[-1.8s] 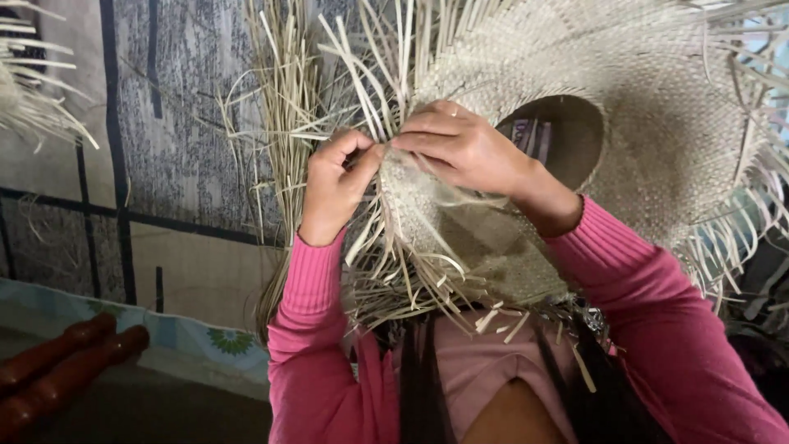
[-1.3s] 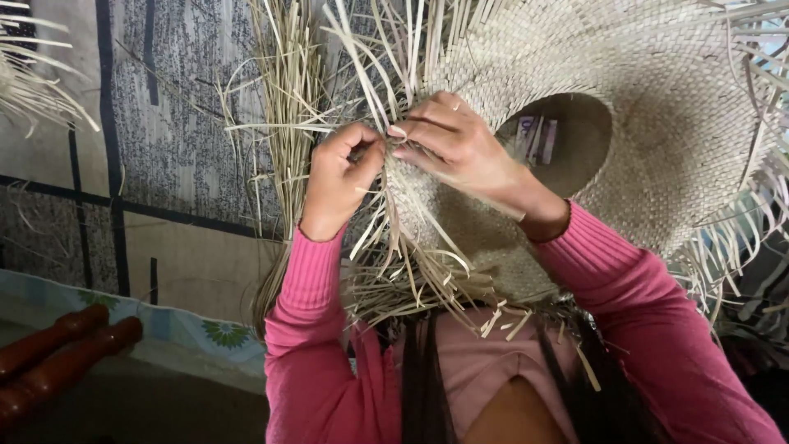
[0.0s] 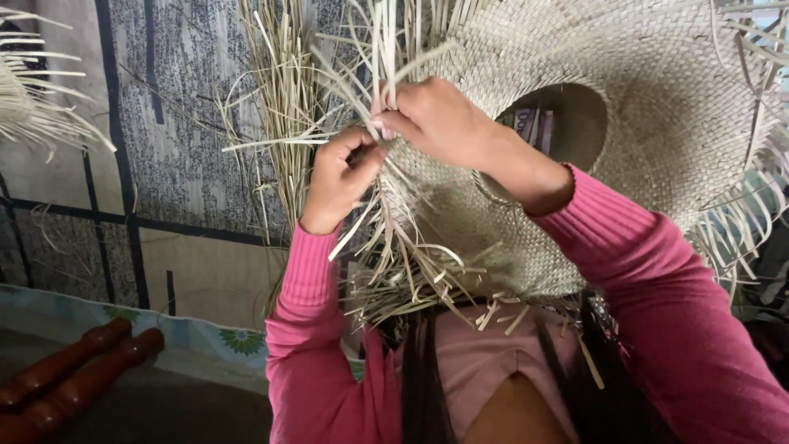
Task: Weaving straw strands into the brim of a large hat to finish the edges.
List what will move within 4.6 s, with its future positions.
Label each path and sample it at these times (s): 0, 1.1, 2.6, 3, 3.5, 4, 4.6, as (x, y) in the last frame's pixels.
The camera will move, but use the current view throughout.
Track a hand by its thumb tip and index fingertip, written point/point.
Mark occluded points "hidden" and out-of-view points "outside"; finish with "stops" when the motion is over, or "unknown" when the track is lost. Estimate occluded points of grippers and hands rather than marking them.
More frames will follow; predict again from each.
left hand: (385, 149)/(384, 154) (380, 144)/(376, 146) (378, 138)/(374, 147) (383, 147)/(382, 157) (388, 144)/(395, 139) (393, 135)/(393, 135) (393, 136)/(396, 142)
right hand: (375, 120)/(378, 120) (403, 178)/(395, 169) (397, 161)/(398, 163) (399, 139)/(399, 143) (390, 139)/(390, 138) (410, 178)/(406, 167) (418, 180)/(406, 165)

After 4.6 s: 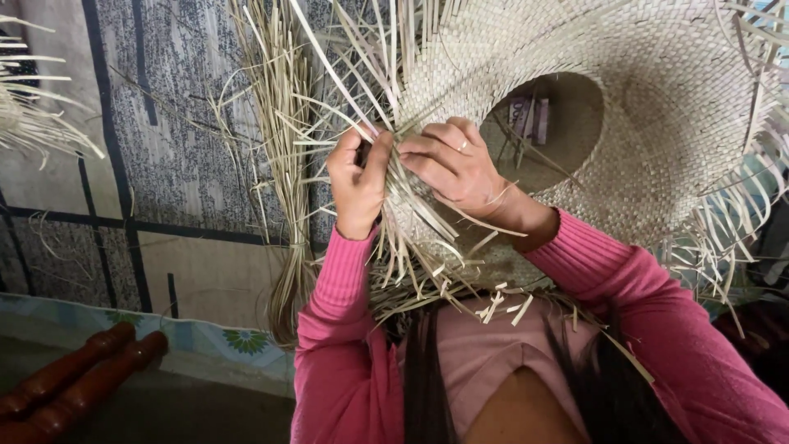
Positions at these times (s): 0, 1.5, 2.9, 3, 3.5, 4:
large woven straw hat: (550, 132) (560, 135) (555, 135) (555, 136) (559, 140) (570, 150)
left hand: (389, 132)/(391, 138) (392, 129)/(393, 147) (393, 133)/(375, 141) (404, 125)/(390, 136) (402, 135)/(369, 151) (459, 208)/(465, 197)
right hand: (414, 175)/(402, 161) (430, 154)/(415, 145) (410, 202)/(420, 192) (416, 202)/(424, 194) (468, 223)/(465, 212) (489, 228)/(488, 229)

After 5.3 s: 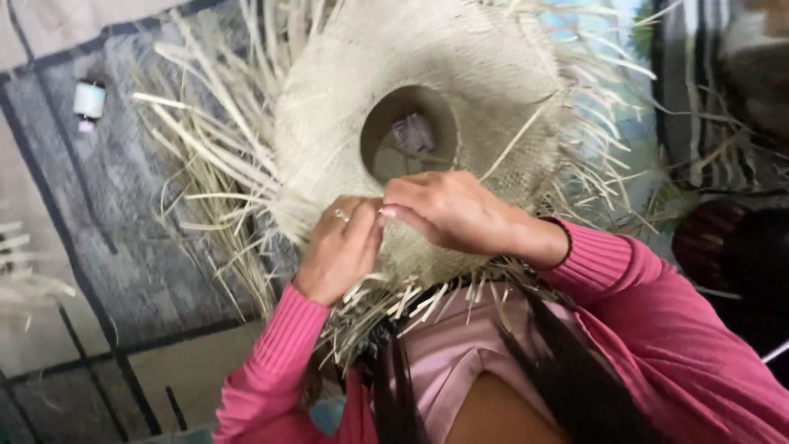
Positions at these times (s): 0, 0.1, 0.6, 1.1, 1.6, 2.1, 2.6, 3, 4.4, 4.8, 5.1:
large woven straw hat: (414, 136) (416, 136) (394, 151) (386, 153) (380, 151) (391, 145) (391, 146) (389, 148) (374, 149) stops
left hand: (381, 224)/(380, 219) (378, 227)/(379, 218) (370, 230)/(367, 228) (364, 225)/(369, 212) (332, 205)/(308, 177) (279, 192)/(275, 176) (274, 196)/(272, 186) (265, 199)/(261, 196) (268, 195)/(272, 197) (263, 199)/(273, 209) (261, 200)/(274, 211)
right hand: (395, 213)/(391, 209) (399, 210)/(396, 212) (391, 217)/(394, 222) (388, 199)/(380, 208) (381, 206)/(383, 219) (318, 150)/(305, 167) (322, 196)/(316, 209) (286, 186)/(287, 186) unknown

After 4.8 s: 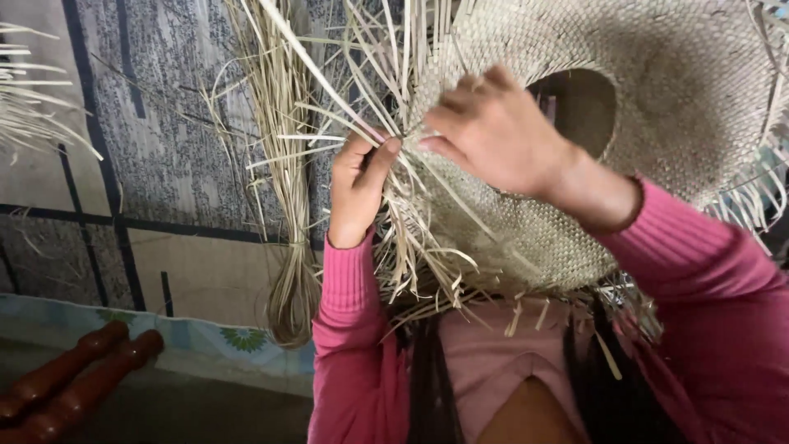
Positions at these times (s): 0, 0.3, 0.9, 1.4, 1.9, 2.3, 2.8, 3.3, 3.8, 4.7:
large woven straw hat: (561, 131) (558, 134) (561, 135) (566, 138) (567, 136) (574, 141) stops
left hand: (396, 139)/(401, 154) (394, 139)/(400, 157) (407, 153)/(401, 148) (400, 158)/(399, 150) (391, 139)/(383, 137) (378, 174)/(374, 178) (370, 158)/(368, 164) (382, 160)/(383, 166) (379, 163)/(386, 165) (392, 154)/(394, 155)
right hand: (418, 145)/(443, 135) (445, 213)/(446, 227) (466, 221)/(468, 211) (411, 146)/(405, 144) (374, 207)/(364, 226) (322, 278)/(319, 285) (459, 369)/(457, 367) (465, 156)/(460, 130) (394, 172)/(391, 167) (393, 144)/(393, 128)

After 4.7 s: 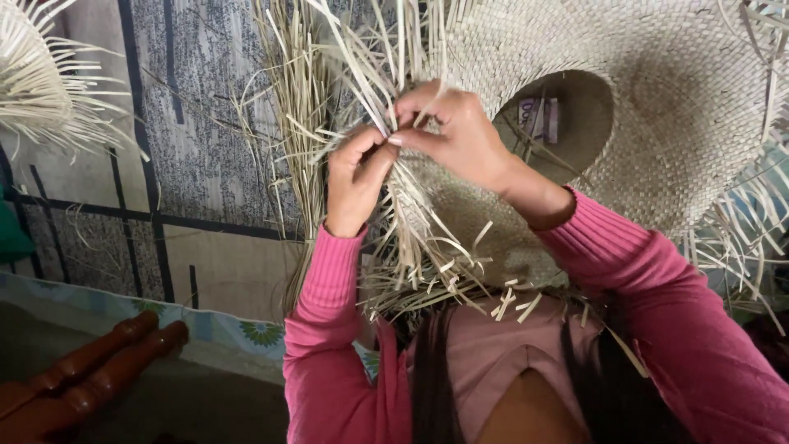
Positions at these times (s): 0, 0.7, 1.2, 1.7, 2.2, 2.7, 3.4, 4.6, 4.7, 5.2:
left hand: (394, 144)/(395, 144) (389, 143)/(389, 153) (398, 144)/(396, 140) (396, 140)/(401, 139) (396, 145)/(397, 146) (393, 134)/(399, 140) (398, 141)/(398, 150) (397, 134)/(403, 136) (395, 136)/(402, 126) (398, 134)/(403, 148)
right hand: (392, 132)/(391, 117) (404, 150)/(398, 134) (395, 127)/(394, 122) (404, 138)/(399, 130) (391, 127)/(388, 122) (407, 147)/(399, 145) (414, 141)/(416, 136) (405, 138)/(405, 131) (410, 126)/(403, 125) (420, 148)/(415, 151)

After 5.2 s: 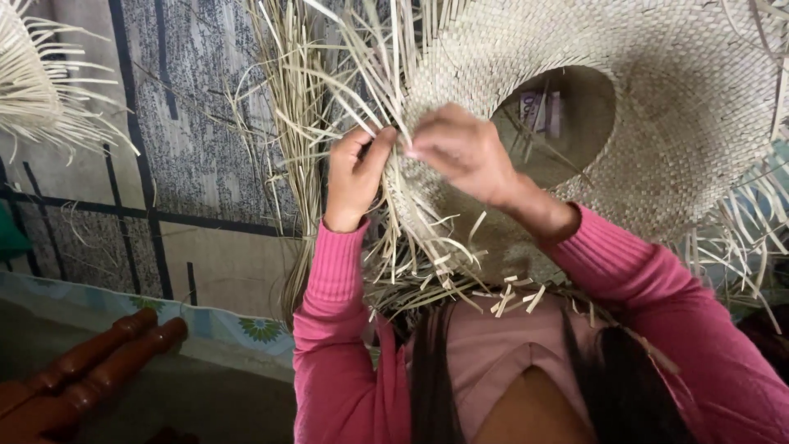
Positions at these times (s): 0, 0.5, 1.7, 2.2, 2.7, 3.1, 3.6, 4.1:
left hand: (392, 133)/(397, 147) (396, 140)/(397, 141) (405, 140)/(405, 145) (403, 142)/(400, 136) (389, 139)/(387, 139) (371, 167)/(371, 169) (365, 147)/(369, 158) (371, 141)/(374, 147)
right hand: (413, 148)/(409, 151) (396, 100)/(389, 110) (428, 244)/(418, 242) (408, 136)/(404, 135) (378, 199)/(366, 220) (344, 241)/(333, 251) (472, 271)/(461, 269) (411, 142)/(394, 128)

